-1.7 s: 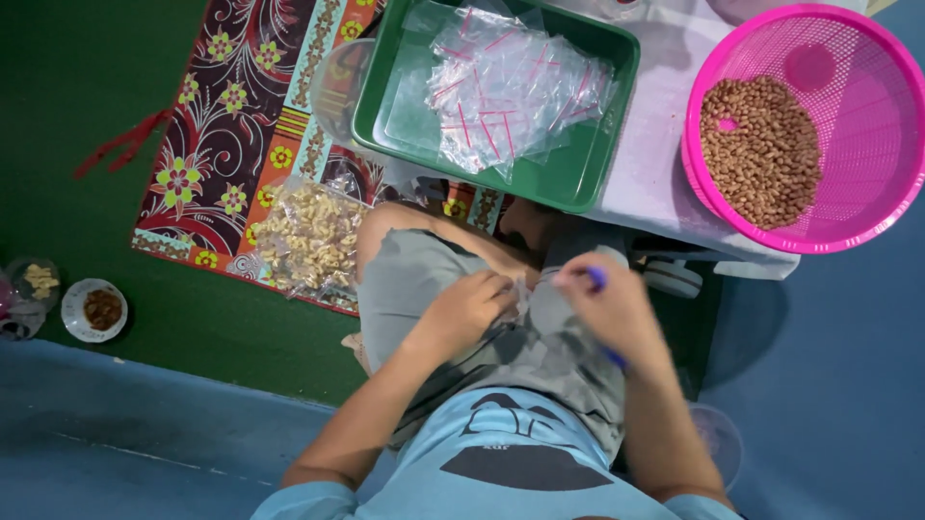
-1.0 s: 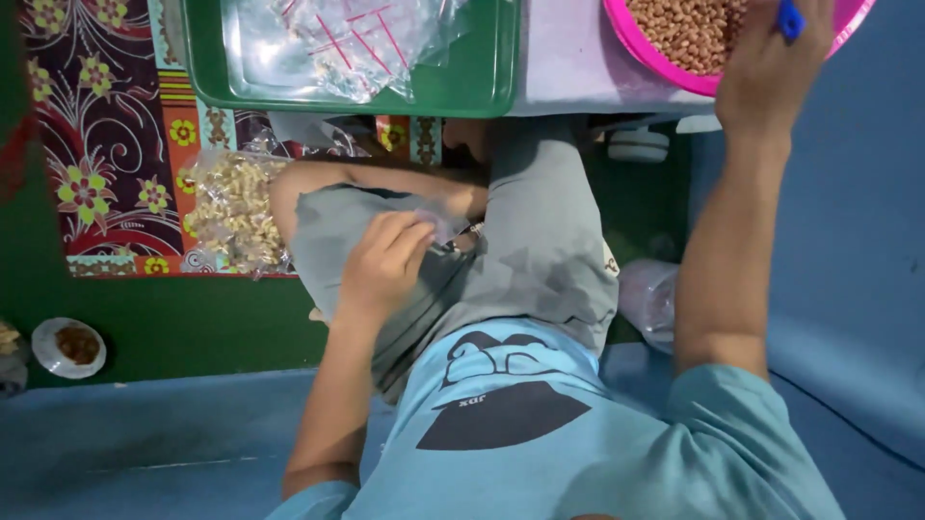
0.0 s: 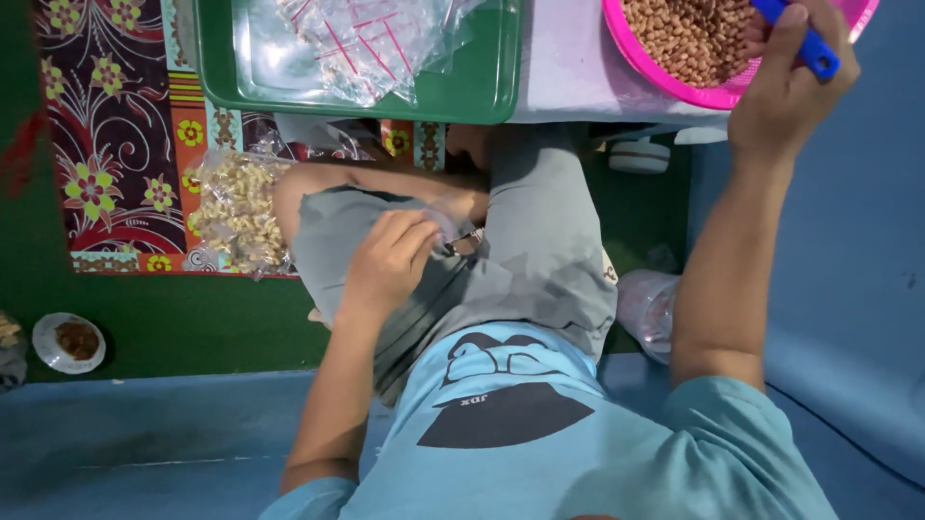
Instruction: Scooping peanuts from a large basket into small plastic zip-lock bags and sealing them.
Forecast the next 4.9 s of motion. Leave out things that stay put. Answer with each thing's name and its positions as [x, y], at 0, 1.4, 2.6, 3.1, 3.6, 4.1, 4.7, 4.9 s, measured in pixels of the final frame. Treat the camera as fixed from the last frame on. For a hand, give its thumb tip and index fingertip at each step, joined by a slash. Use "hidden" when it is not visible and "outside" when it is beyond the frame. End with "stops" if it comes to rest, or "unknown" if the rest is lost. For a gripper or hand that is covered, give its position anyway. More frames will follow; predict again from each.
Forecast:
blue plastic scoop: [773, 12] [459, 91] [536, 230] [557, 245] [576, 217] [595, 191] [611, 257] [606, 244]
small clear zip-lock bag: [448, 222] [382, 71] [485, 224] [489, 212] hidden hidden hidden hidden
left hand: [431, 234]/[435, 224] [392, 91]/[364, 61] [480, 228]/[481, 225] [478, 231]/[470, 221] [459, 274]/[459, 253] [453, 288]/[451, 275] [400, 70]/[395, 60] [449, 42]/[450, 21]
right hand: [797, 9]/outside [504, 172]/[502, 147] [490, 227]/[490, 220] [515, 212]/[523, 215] outside [483, 211]/[493, 186] [538, 223]/[561, 234] [547, 199]/[565, 216]

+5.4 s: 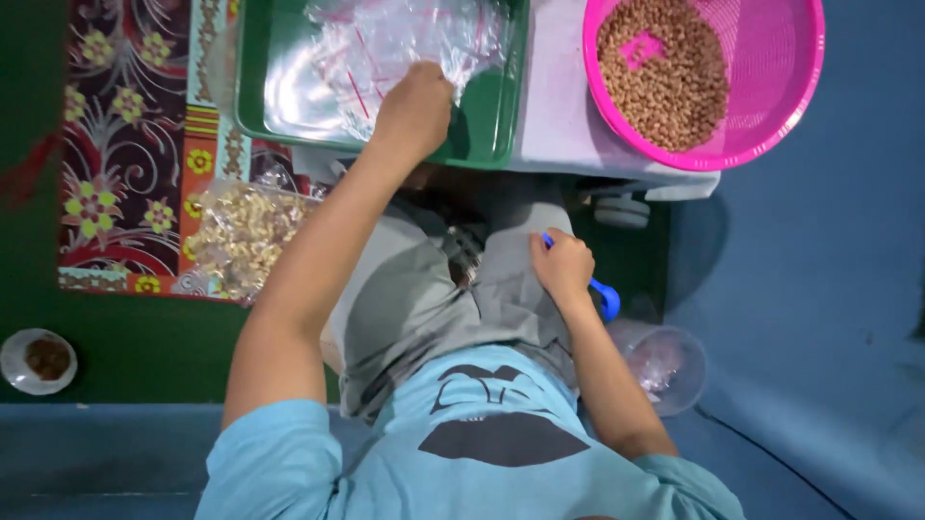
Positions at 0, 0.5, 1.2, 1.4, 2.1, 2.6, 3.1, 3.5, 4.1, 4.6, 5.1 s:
blue plastic scoop: [587, 277] [534, 291] [544, 268] [514, 271] [533, 278] [555, 274] [663, 241] [669, 242] [646, 128] [670, 121] [671, 126]
pink basket of peanuts: [704, 58] [704, 58] [704, 58] [704, 58] [704, 58] [704, 58] [682, 126] [656, 121] stops
small clear zip-lock bag: [445, 69] [461, 220] [460, 266] [459, 272] [462, 269] [469, 272] [467, 260] [463, 257] [458, 250] [454, 245] [436, 215]
left hand: [439, 106]/[442, 103] [434, 217]/[440, 217] [448, 272]/[458, 265] [459, 276]/[456, 270] [456, 263]/[453, 267] [450, 287]/[451, 283] [446, 280]/[453, 269] [443, 278]/[450, 265] [438, 273]/[441, 266] [437, 269]/[440, 258] [426, 241]/[422, 230]
right hand: [536, 238]/[547, 251] [485, 270]/[491, 222] [469, 265]/[468, 262] [458, 272]/[477, 265] [471, 267]/[479, 268] [490, 270]/[494, 257] [619, 180]/[637, 154] [739, 188]/[702, 150] [652, 143]/[654, 126] [704, 142]/[693, 127] [716, 152]/[703, 134]

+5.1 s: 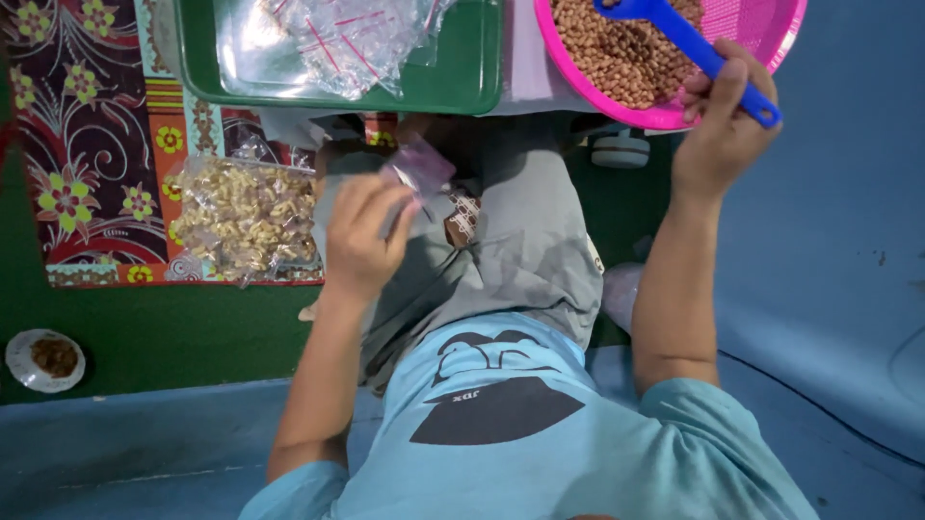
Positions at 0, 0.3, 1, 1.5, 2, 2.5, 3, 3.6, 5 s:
blue plastic scoop: [684, 38] [607, 57] [449, 94] [549, 188] [548, 219] [541, 213] [546, 200] [538, 208] [749, 112]
small clear zip-lock bag: [421, 170] [370, 73] [379, 61] [437, 104] [507, 202] [526, 184] [515, 170] [501, 190] hidden
left hand: [413, 201]/[406, 190] [373, 96]/[368, 92] [384, 82]/[356, 64] [435, 139]/[418, 130] [496, 213]/[491, 190] [479, 73]/[472, 47] [473, 47]/[468, 40] [486, 206]/[477, 199] [450, 220]/[451, 210]
right hand: [738, 65]/[722, 45] [684, 89]/[665, 65] [476, 160]/[475, 135] [611, 183]/[577, 172] [495, 223]/[502, 176] [525, 205]/[529, 165] [508, 196]/[520, 162] [486, 206]/[495, 174] outside/[890, 57]

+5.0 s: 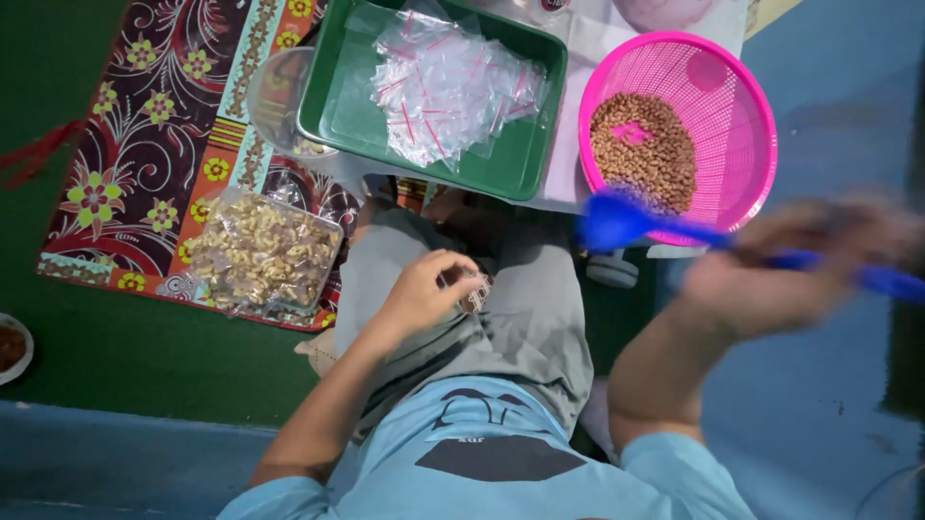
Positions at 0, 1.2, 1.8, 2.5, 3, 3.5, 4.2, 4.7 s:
blue plastic scoop: [730, 246] [568, 304] [567, 309] [530, 288] [553, 308] [522, 290] [557, 316] [696, 237]
small clear zip-lock bag: hidden hidden [401, 108] [486, 283] [493, 289] [488, 284] [489, 307] [459, 246]
left hand: [475, 286]/[477, 278] [437, 126]/[427, 104] [390, 110]/[394, 102] [482, 291]/[480, 285] [494, 294]/[489, 290] [484, 294]/[482, 297] [465, 325]/[469, 313] [443, 272]/[445, 264]
right hand: [842, 249]/[818, 229] [525, 271]/[535, 271] [520, 280]/[529, 274] [494, 291]/[493, 281] [487, 295]/[503, 286] [490, 288]/[494, 286] [500, 311]/[514, 312] [805, 263]/[738, 248]

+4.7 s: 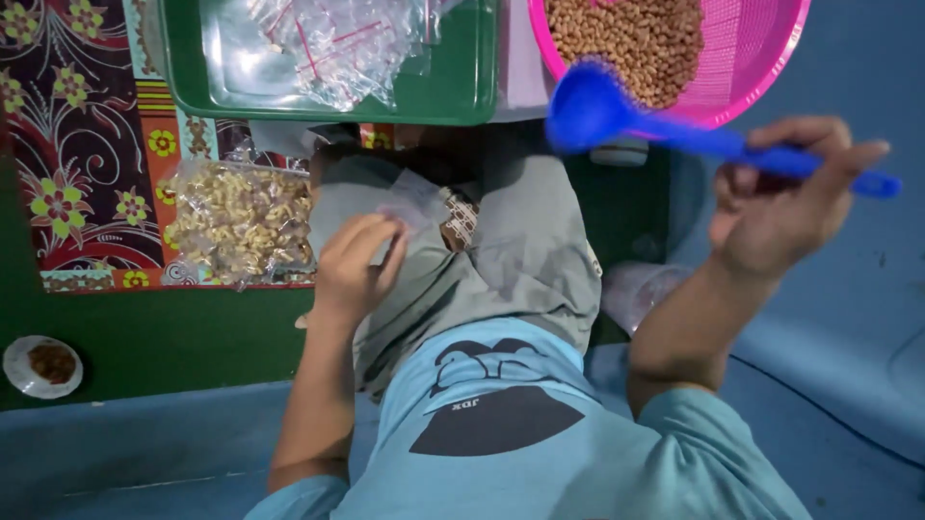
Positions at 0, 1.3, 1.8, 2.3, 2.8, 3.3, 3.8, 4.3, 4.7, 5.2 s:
blue plastic scoop: [701, 142] [686, 53] [693, 58] [534, 89] [482, 119] [526, 223] [519, 234] [528, 239] [514, 235] [679, 162]
small clear zip-lock bag: [413, 204] [381, 93] [404, 90] [402, 78] [400, 73] [466, 231] [460, 235] [460, 232] [456, 240] hidden
left hand: [402, 236]/[400, 229] [378, 120]/[368, 114] [406, 105]/[398, 99] [406, 101]/[381, 78] [403, 96]/[381, 62] [459, 237]/[450, 232] [446, 235]/[452, 225] [453, 237]/[456, 232] [454, 242]/[450, 235] [440, 237]/[438, 216]
right hand: [852, 162]/[760, 145] [718, 94]/[711, 71] [738, 99]/[724, 74] [604, 141]/[591, 109] [521, 208]/[519, 175] [480, 234]/[478, 210] [470, 237]/[473, 230] [465, 234]/[467, 235] [463, 241]/[466, 239] [831, 87]/[810, 98]

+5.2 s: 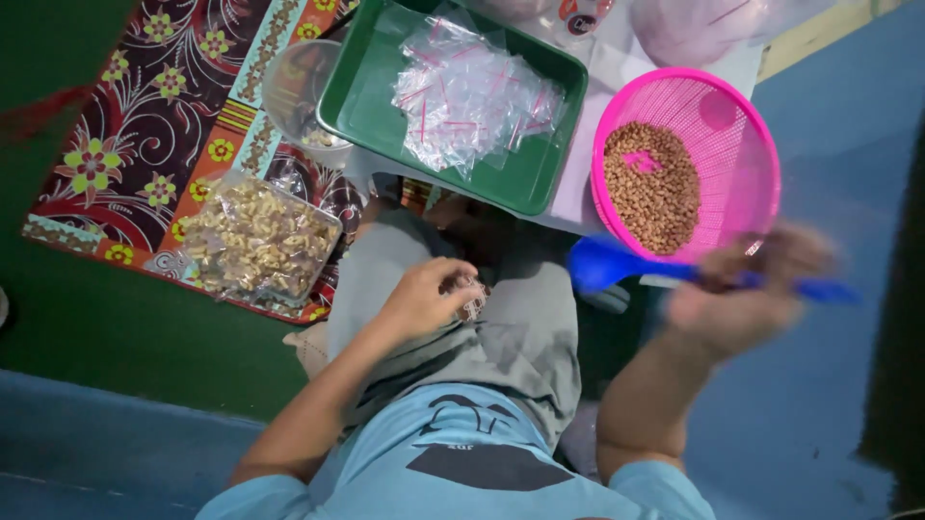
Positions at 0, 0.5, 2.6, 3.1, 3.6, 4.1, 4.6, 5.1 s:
blue plastic scoop: [687, 273] [630, 72] [561, 301] [567, 303] [565, 300] [568, 298] [561, 320] [525, 299]
small clear zip-lock bag: hidden hidden hidden hidden hidden [407, 108] [440, 193] [486, 294]
left hand: [472, 296]/[473, 279] [467, 331]/[471, 309] [659, 517]/[697, 478] [513, 231]/[521, 202] [391, 157]/[387, 142] [406, 93]/[393, 84] [435, 184]/[429, 188] [488, 305]/[478, 296]
right hand: [788, 246]/[775, 250] [612, 87]/[626, 35] [517, 269]/[528, 273] [524, 274]/[533, 272] [524, 270]/[532, 271] [526, 272]/[536, 270] [511, 289]/[522, 290] [477, 300]/[486, 292]

